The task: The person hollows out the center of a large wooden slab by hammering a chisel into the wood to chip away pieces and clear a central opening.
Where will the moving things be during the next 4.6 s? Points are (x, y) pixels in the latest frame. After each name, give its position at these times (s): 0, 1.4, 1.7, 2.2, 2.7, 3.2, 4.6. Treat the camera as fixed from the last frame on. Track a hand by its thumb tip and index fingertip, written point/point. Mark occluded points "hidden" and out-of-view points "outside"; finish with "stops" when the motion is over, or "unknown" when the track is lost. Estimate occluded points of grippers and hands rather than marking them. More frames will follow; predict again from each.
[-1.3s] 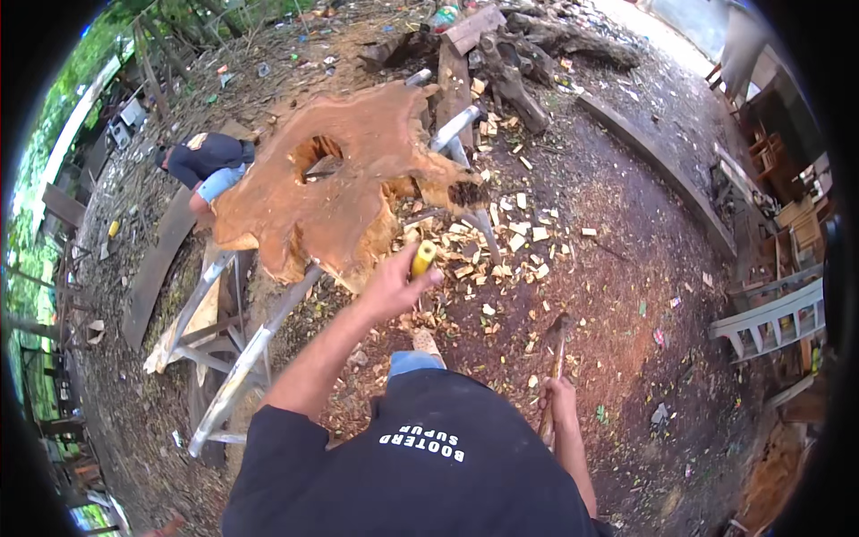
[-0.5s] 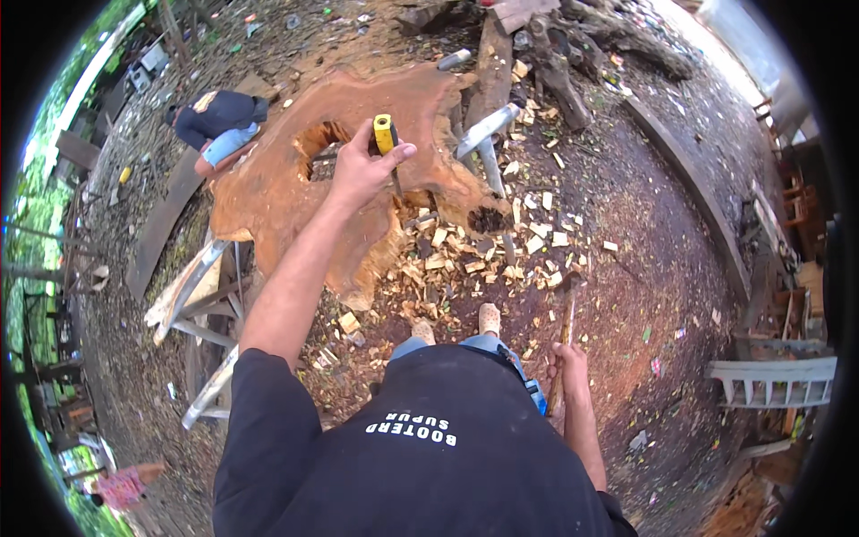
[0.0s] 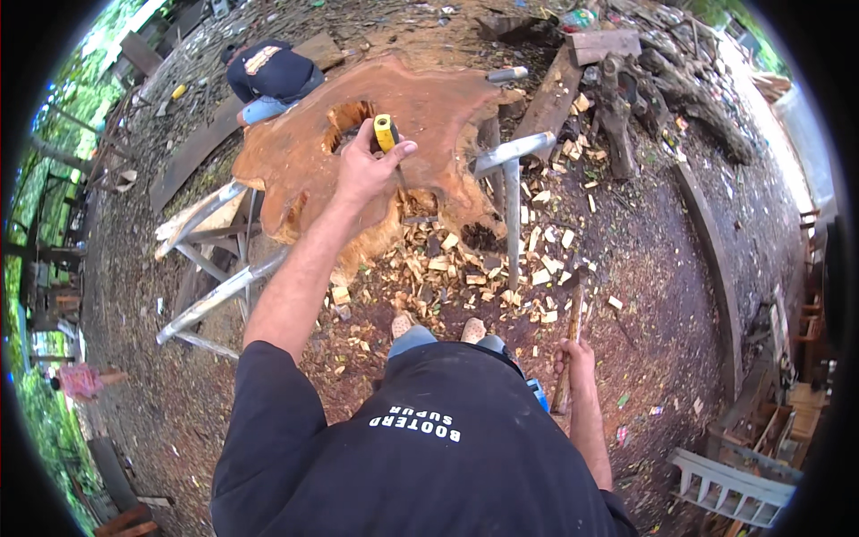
yellow and black handled chisel: (391, 148) (407, 152) (409, 157) (412, 146) (408, 147) (407, 142) (426, 276)
wooden-handled claw hammer: (573, 328) (494, 147) (443, 171) (456, 136) (459, 121) (493, 81) (550, 259)
left hand: (412, 140)/(394, 131) (424, 163)/(408, 142) (424, 166)/(410, 143) (426, 161)/(410, 141) (423, 159)/(405, 138) (421, 156)/(397, 130) (426, 274)/(433, 263)
right hand: (563, 337)/(563, 340) (501, 213)/(516, 189) (474, 222)/(487, 199) (472, 206)/(491, 187) (470, 188)/(490, 173) (473, 143)/(498, 126) (540, 281)/(541, 274)

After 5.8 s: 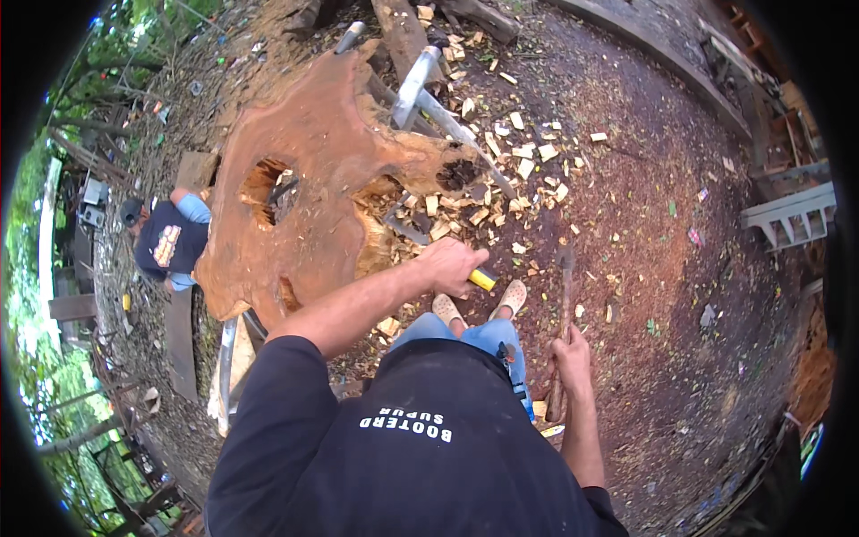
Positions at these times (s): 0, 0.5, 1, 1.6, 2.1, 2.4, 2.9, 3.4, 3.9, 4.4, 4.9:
yellow and black handled chisel: (466, 271) (470, 233) (463, 238) (478, 232) (474, 229) (466, 238) (459, 248) (454, 244) (449, 247) (443, 255) (437, 260)
wooden-handled claw hammer: (564, 320) (559, 316) (490, 292) (542, 305) (524, 293) (514, 299) (503, 313) (463, 300) (462, 304) (483, 318) (485, 329)
left hand: (470, 279)/(469, 262) (478, 247)/(470, 233) (467, 247)/(462, 235) (477, 239)/(476, 230) (471, 237)/(470, 227) (466, 243)/(463, 236) (457, 252)/(454, 243) (451, 247)/(452, 241) (447, 249)/(449, 241) (438, 256)/(441, 247) (433, 261)/(434, 254)
right hand: (555, 338)/(554, 328) (548, 337)/(549, 329) (477, 313)/(478, 302) (523, 318)/(526, 308) (496, 311)/(503, 299) (487, 313)/(491, 305) (478, 317)/(483, 311) (443, 315)/(447, 309) (444, 317)/(449, 310) (456, 322)/(460, 317) (469, 321)/(472, 320)

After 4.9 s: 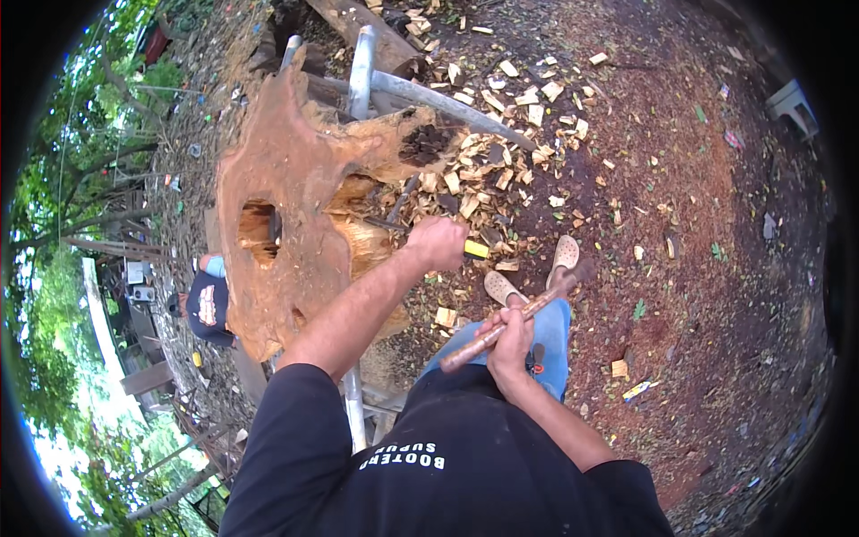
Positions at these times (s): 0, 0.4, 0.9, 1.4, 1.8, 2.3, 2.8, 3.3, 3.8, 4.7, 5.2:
yellow and black handled chisel: (456, 244) (451, 248) (443, 243) (477, 234) (462, 220) (458, 213) (457, 230) (455, 236) (444, 242) (471, 207) (441, 244)
wooden-handled claw hammer: (526, 309) (507, 316) (506, 305) (497, 307) (518, 303) (502, 274) (506, 298) (496, 310) (455, 307) (513, 305) (527, 303)
left hand: (451, 247)/(451, 239) (446, 249)/(445, 244) (439, 248)/(442, 238) (486, 236)/(483, 220) (464, 224)/(459, 215) (461, 218)/(459, 208) (455, 233)/(454, 222) (451, 239)/(453, 228) (440, 242)/(443, 232) (478, 209)/(470, 199) (450, 246)/(450, 228)
right hand: (506, 305)/(509, 302) (486, 310)/(485, 315) (491, 301)/(488, 309) (489, 295)/(487, 302) (508, 297)/(506, 301) (480, 289)/(484, 280) (477, 303)/(483, 297) (470, 311)/(476, 305) (436, 319)/(440, 312) (499, 304)/(494, 311) (514, 302)/(513, 303)

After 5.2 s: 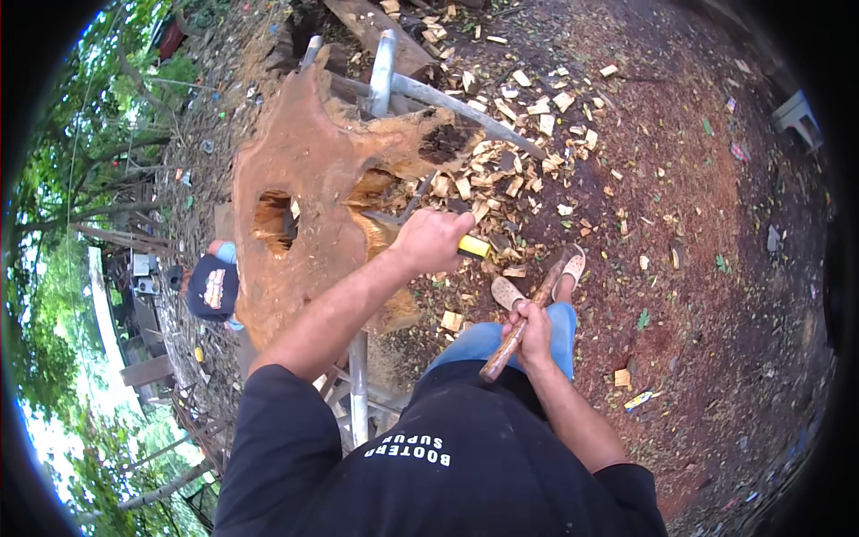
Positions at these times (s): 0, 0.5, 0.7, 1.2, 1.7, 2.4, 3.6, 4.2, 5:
yellow and black handled chisel: (452, 242) (454, 221) (454, 228) (451, 231) (443, 235) (435, 257) (465, 169) (474, 208) (463, 201)
wooden-handled claw hammer: (534, 303) (578, 270) (573, 278) (499, 288) (525, 308) (507, 302) (579, 284) (580, 285) (544, 272)
left hand: (461, 244)/(462, 227) (461, 227)/(458, 214) (459, 233)/(459, 217) (453, 236)/(455, 222) (443, 239)/(447, 226) (440, 260)/(442, 244) (483, 171)/(471, 154) (474, 209)/(487, 195) (464, 200)/(476, 190)
right hand: (521, 302)/(520, 303) (551, 274)/(552, 276) (542, 287)/(544, 293) (469, 311)/(475, 313) (482, 317)/(491, 319) (472, 322)/(476, 321) (561, 295)/(566, 291) (557, 299)/(562, 296) (516, 281)/(523, 279)

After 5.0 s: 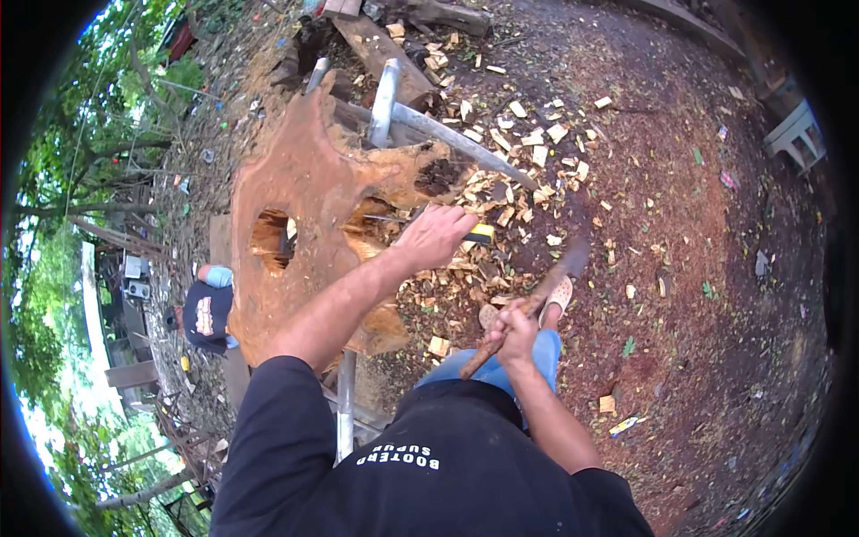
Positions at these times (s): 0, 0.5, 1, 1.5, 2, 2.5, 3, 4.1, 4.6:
yellow and black handled chisel: (456, 230) (457, 218) (456, 218) (444, 217) (430, 213) (422, 262) (487, 241) (467, 221) (457, 216)
wooden-handled claw hammer: (532, 301) (533, 286) (489, 288) (484, 270) (490, 269) (495, 282) (573, 302) (505, 286) (486, 288)
left hand: (458, 229)/(470, 219) (457, 219)/(468, 205) (455, 222)/(460, 207) (443, 217)/(448, 206) (438, 217)/(436, 202) (429, 272)/(426, 257) (483, 246)/(487, 234) (475, 227)/(469, 211) (463, 224)/(456, 208)
right hand: (504, 308)/(511, 307) (505, 287)/(510, 284) (468, 300)/(469, 300) (468, 291)/(474, 293) (472, 274)/(471, 284) (482, 288)/(482, 300) (560, 301)/(562, 311) (489, 291)/(491, 297) (472, 300)/(474, 300)

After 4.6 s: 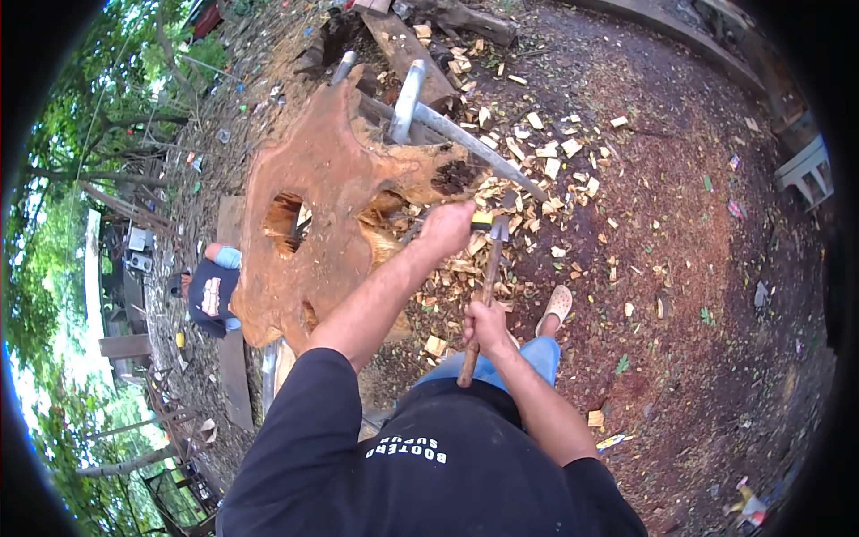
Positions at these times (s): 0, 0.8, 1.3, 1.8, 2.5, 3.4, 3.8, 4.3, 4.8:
yellow and black handled chisel: (464, 220) (453, 236) (463, 229) (471, 221) (468, 239) (469, 240) (467, 233) (461, 221) (456, 219)
wooden-handled claw hammer: (487, 291) (548, 311) (553, 305) (556, 296) (525, 285) (529, 291) (525, 302) (489, 283) (522, 272)
left hand: (469, 228)/(464, 212) (448, 249)/(451, 240) (469, 232)/(467, 220) (481, 226)/(473, 212) (475, 242)/(469, 228) (474, 241)/(468, 230) (471, 235)/(466, 225) (468, 224)/(461, 213) (467, 223)/(458, 206)
right hand: (472, 301)/(475, 302) (533, 319)/(538, 320) (539, 313)/(542, 315) (538, 307)/(543, 303) (506, 296)/(509, 293) (502, 299)/(507, 294) (497, 305)/(501, 305) (471, 300)/(475, 297) (503, 283)/(507, 283)

